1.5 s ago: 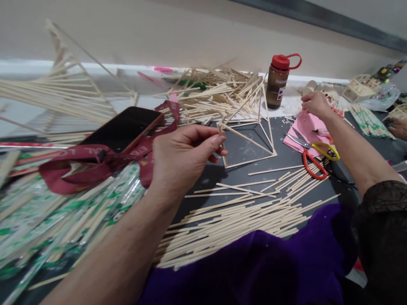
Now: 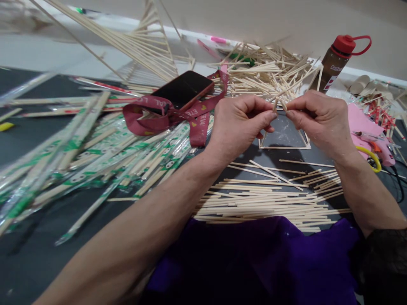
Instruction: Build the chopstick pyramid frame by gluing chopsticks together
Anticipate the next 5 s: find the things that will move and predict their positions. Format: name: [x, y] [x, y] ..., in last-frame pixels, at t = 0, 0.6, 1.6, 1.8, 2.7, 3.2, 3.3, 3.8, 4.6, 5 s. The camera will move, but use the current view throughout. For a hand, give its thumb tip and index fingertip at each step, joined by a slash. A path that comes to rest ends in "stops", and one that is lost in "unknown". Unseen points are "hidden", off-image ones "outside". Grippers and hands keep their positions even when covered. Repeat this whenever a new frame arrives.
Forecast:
left hand: [274, 114]/[276, 116] [276, 113]/[276, 115] [276, 113]/[275, 117] [275, 113]/[275, 116] [276, 114]/[277, 115] [275, 112]/[268, 99] [273, 104]/[264, 97] [255, 97]/[247, 103] [250, 101]/[249, 102] [242, 89]/[238, 75]
right hand: [287, 112]/[280, 117] [286, 113]/[281, 117] [285, 113]/[281, 119] [286, 113]/[281, 118] [286, 112]/[279, 116] [288, 115]/[279, 122] [288, 115]/[279, 123] [288, 115]/[281, 123] [288, 115]/[282, 122] [297, 107]/[290, 115]

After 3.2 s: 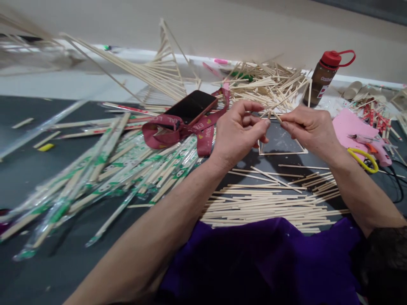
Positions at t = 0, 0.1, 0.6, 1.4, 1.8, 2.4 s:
left hand: [270, 122]/[263, 111] [268, 115]/[260, 110] [253, 110]/[246, 115] [248, 113]/[248, 114] [241, 104]/[237, 93] [292, 126]/[286, 104]
right hand: [282, 124]/[274, 130] [282, 124]/[275, 131] [282, 124]/[276, 131] [282, 124]/[277, 130] [289, 117]/[284, 124] [282, 157]/[267, 152]

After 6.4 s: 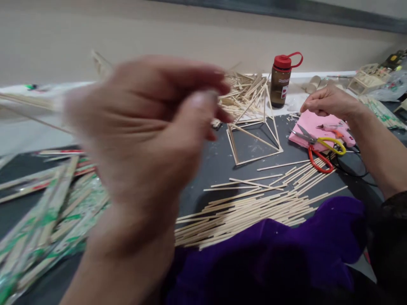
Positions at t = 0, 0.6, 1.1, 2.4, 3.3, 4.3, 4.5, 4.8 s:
right hand: [301, 108]/[303, 113] [317, 94]/[316, 98] [284, 96]/[278, 91] [239, 138]/[241, 138] [238, 134]/[241, 139] stops

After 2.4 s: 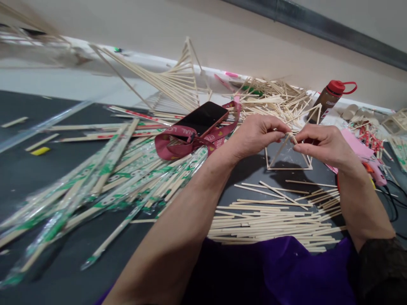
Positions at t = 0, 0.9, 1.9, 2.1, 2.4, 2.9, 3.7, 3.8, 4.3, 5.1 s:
pink hot glue gun: [373, 165] [373, 165] [373, 165] [373, 165] [373, 165] [371, 165] [369, 164] [370, 167] outside [341, 115]
chopstick pyramid frame: [291, 149] [292, 149] [296, 150] [297, 149] [298, 150] [303, 148] [306, 149] [307, 150] [306, 147] [302, 142]
left hand: [282, 135]/[290, 136] [276, 137]/[287, 137] [282, 146]/[287, 136] [283, 146]/[286, 136] [283, 146]/[287, 137] [285, 147]/[287, 137] [283, 145]/[283, 134] [283, 146]/[284, 135] [285, 147]/[286, 138] [284, 136]/[285, 135]
right hand: [292, 149]/[291, 149] [292, 146]/[291, 150] [292, 145]/[290, 151] [292, 145]/[291, 151] [292, 145]/[290, 151] [326, 128]/[323, 135] [367, 173]/[374, 179] [367, 175]/[375, 179] [405, 150]/[401, 149] [338, 130]/[331, 133]

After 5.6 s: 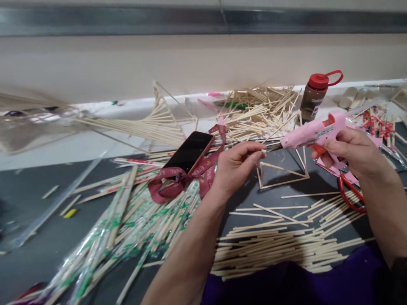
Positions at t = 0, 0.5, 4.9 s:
right hand: [320, 144]/[316, 148] [314, 157]/[310, 155] unknown

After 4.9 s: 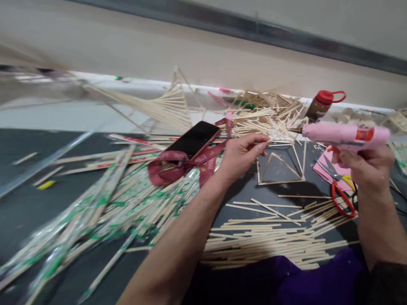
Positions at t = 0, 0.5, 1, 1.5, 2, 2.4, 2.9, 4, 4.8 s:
pink hot glue gun: hidden [379, 149] [367, 161] [367, 165] stops
left hand: [267, 144]/[270, 143] [269, 142]/[270, 142] [270, 144]/[269, 143] [266, 146]/[273, 139] [267, 152]/[276, 152] [265, 154]/[273, 153] [265, 155]/[274, 154] stops

